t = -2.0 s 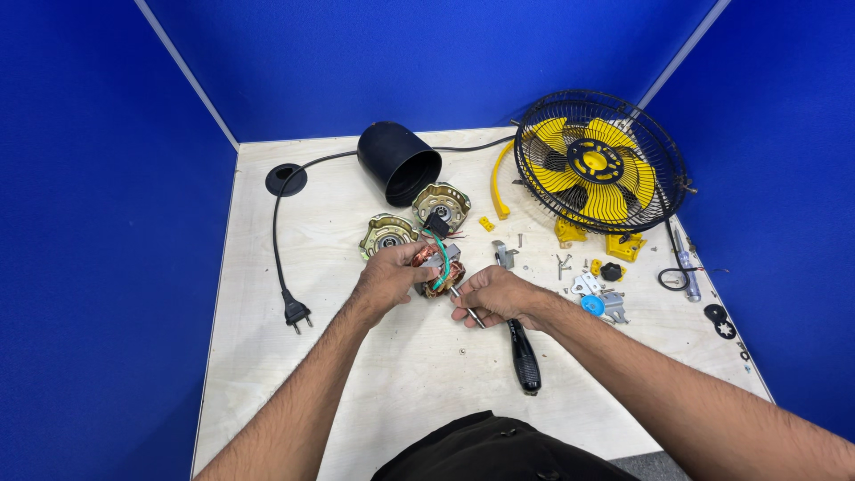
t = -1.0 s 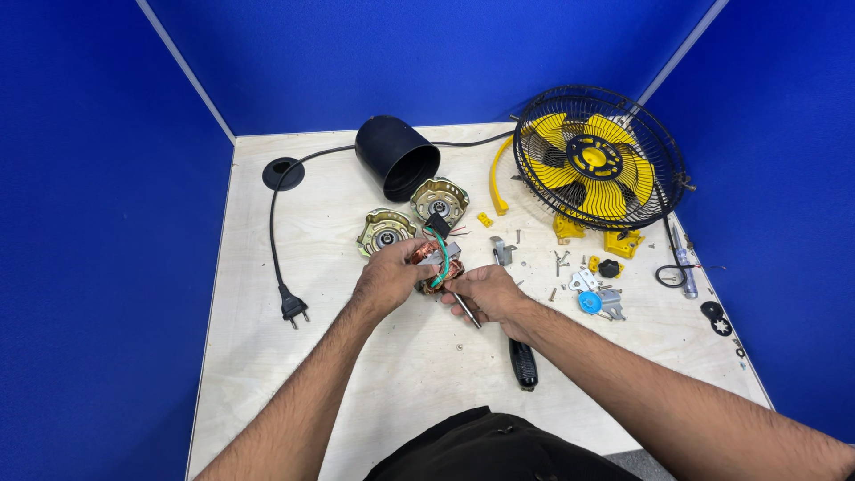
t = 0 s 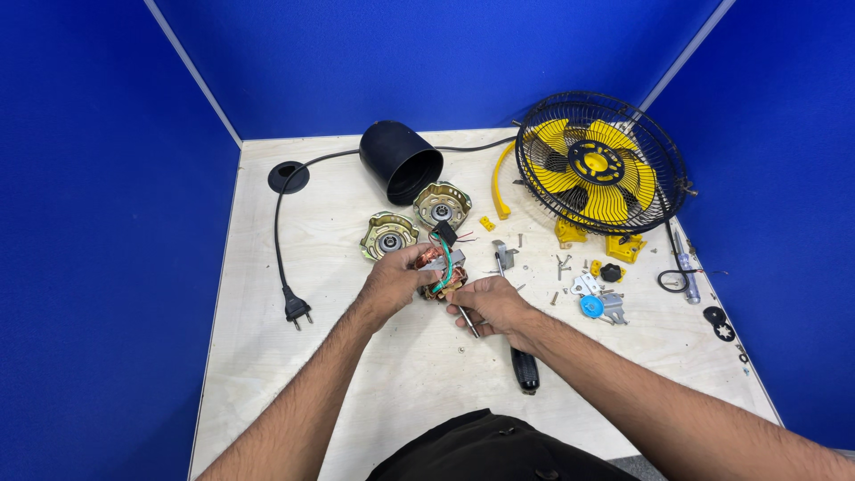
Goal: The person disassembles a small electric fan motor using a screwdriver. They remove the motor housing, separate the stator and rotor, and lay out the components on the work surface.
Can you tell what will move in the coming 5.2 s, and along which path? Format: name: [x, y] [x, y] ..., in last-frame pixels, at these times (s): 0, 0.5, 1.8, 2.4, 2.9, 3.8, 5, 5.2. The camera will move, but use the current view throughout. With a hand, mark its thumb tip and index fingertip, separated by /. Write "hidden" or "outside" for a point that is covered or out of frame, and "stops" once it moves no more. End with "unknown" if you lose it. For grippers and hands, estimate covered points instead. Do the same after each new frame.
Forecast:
left hand: [437, 273]/[434, 255] [437, 274]/[437, 257] [448, 289]/[437, 257] stops
right hand: [447, 295]/[455, 305] [455, 305]/[458, 314] [458, 305]/[453, 319] [468, 313]/[464, 328] [461, 323]/[471, 343] [454, 316]/[463, 338] [467, 314]/[464, 311] [471, 313]/[468, 316]

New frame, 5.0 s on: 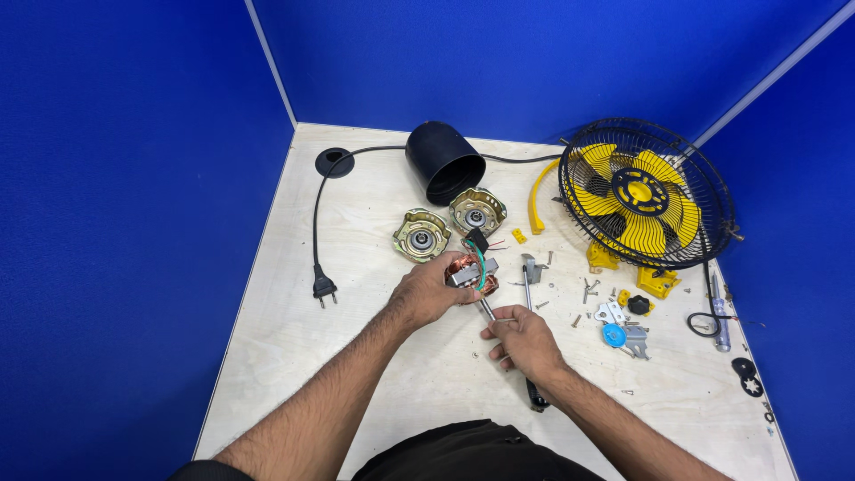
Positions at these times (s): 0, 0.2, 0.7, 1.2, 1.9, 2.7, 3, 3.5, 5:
metal rotor with shaft: [482, 301] [483, 300] [486, 303] [486, 306] [490, 309] [493, 313] stops
tan plastic shaft spacer: hidden hidden hidden [481, 300] [485, 304] [491, 309] stops
right hand: [494, 325]/[492, 322] [499, 324]/[495, 327] [503, 329]/[496, 330] [504, 328]/[496, 334] [503, 333]/[498, 338] [507, 337]/[496, 348] [507, 334]/[496, 350] [507, 340]/[497, 338] [518, 343]/[510, 356]

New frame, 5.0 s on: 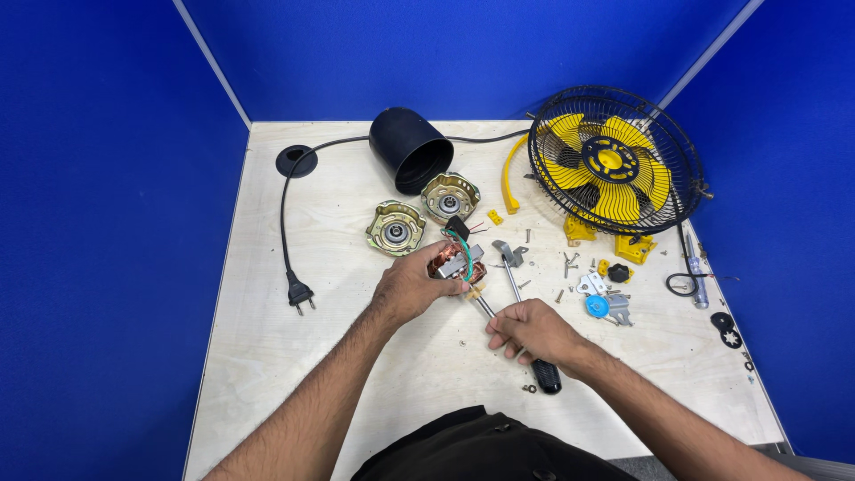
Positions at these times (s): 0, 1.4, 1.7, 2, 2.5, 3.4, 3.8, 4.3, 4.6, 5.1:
right hand: [498, 323]/[492, 336] [471, 294]/[475, 305] [470, 289]/[469, 306] [480, 291]/[471, 313] [488, 294]/[474, 318] [492, 319]/[488, 322] [489, 308]/[484, 311] [488, 307]/[484, 310] [484, 304]/[484, 320] [483, 318]/[486, 326]

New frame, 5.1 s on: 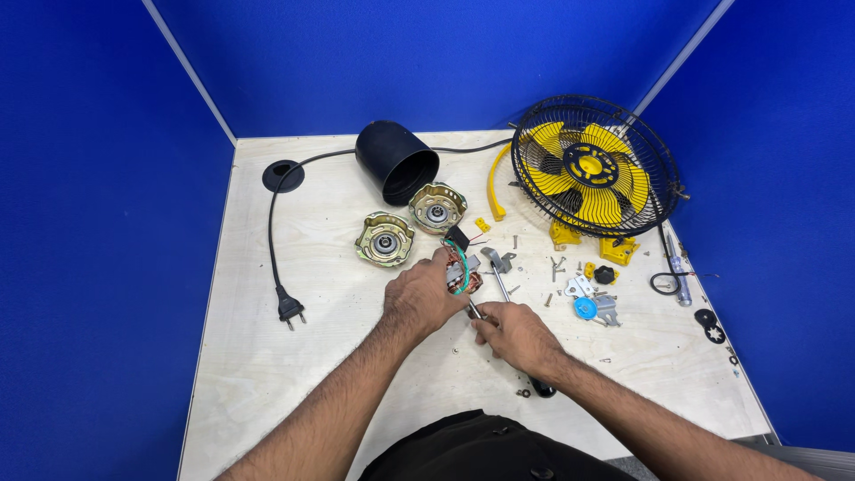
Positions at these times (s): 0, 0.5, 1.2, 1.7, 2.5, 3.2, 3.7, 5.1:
metal rotor with shaft: [472, 305] [470, 305] [475, 301] [479, 289] [451, 287] [441, 295] [442, 292] [435, 289]
left hand: [465, 301]/[440, 258] [466, 299]/[438, 255] [471, 300]/[440, 257] [447, 309]/[433, 273] [471, 305]/[436, 291] [456, 315]/[428, 303] [471, 311]/[434, 305] [466, 306]/[432, 285]
right hand: [475, 325]/[479, 333] [476, 322]/[474, 330] [480, 316]/[479, 315] [477, 312]/[495, 276] [464, 298]/[475, 262] [465, 299]/[478, 259] [466, 299]/[479, 258] [467, 292]/[477, 278]

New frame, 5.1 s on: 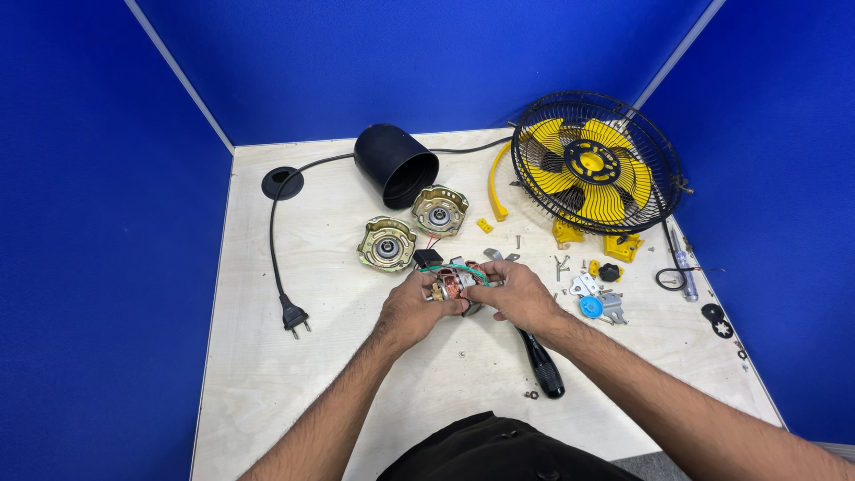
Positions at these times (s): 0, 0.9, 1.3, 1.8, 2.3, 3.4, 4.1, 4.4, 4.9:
copper-wound motor stator with green wire: [461, 283] [461, 283] [461, 282] [467, 282] [467, 285] [466, 248] stops
metal rotor with shaft: [436, 291] [437, 292] [436, 292] [435, 294] [425, 304] [430, 317] [450, 310] stops
tan plastic shaft spacer: hidden hidden hidden hidden [445, 306] [442, 307] [484, 306] [485, 305] [492, 299]
left hand: [467, 308]/[433, 287] [463, 300]/[439, 287] [464, 296]/[438, 286] [466, 307]/[447, 292] [442, 316]/[433, 305] [436, 310]/[433, 317] [453, 295]/[442, 322] [452, 299]/[447, 316] [443, 298]/[439, 321]
right hand: [468, 294]/[477, 279] [463, 292]/[488, 250] [467, 299]/[493, 271] [474, 300]/[488, 273] [476, 301]/[480, 286] [464, 294]/[465, 257] [476, 323]/[478, 301] [477, 317]/[479, 296] [488, 310]/[484, 294]

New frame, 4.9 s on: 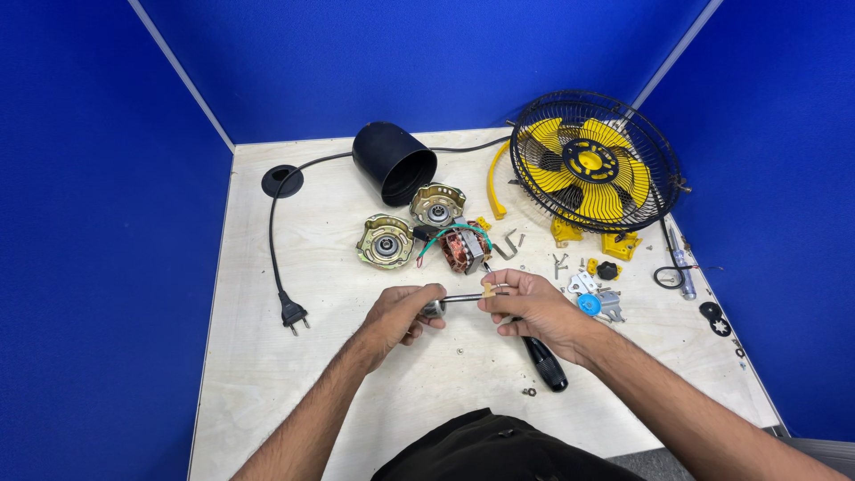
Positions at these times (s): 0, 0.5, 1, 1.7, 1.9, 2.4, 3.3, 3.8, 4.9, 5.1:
metal rotor with shaft: [444, 302] [434, 297] [435, 295] [440, 298] [442, 297] [467, 290] [470, 286] [470, 275] stops
tan plastic shaft spacer: [489, 291] [501, 288] [500, 281] [518, 258] [492, 256] [492, 256] [492, 256] hidden hidden hidden
tan plastic shaft spacer: hidden hidden hidden [417, 299] [420, 297] [432, 293] [454, 286] [456, 269] stops
left hand: [442, 292]/[438, 314] [429, 297]/[429, 307] [436, 300]/[432, 300] [447, 313]/[431, 296] [451, 315]/[435, 290] [473, 289]/[459, 304] [460, 286]/[456, 296] [463, 260]/[463, 280] [460, 270]/[458, 256] [458, 272]/[463, 262]
right hand: [486, 303]/[482, 287] [497, 301]/[497, 284] [495, 292]/[497, 287] [518, 262]/[521, 261] [525, 257]/[526, 249] [461, 316]/[469, 278] [456, 307]/[466, 291] [456, 296]/[473, 262] [456, 296]/[475, 259] [457, 294]/[480, 263]

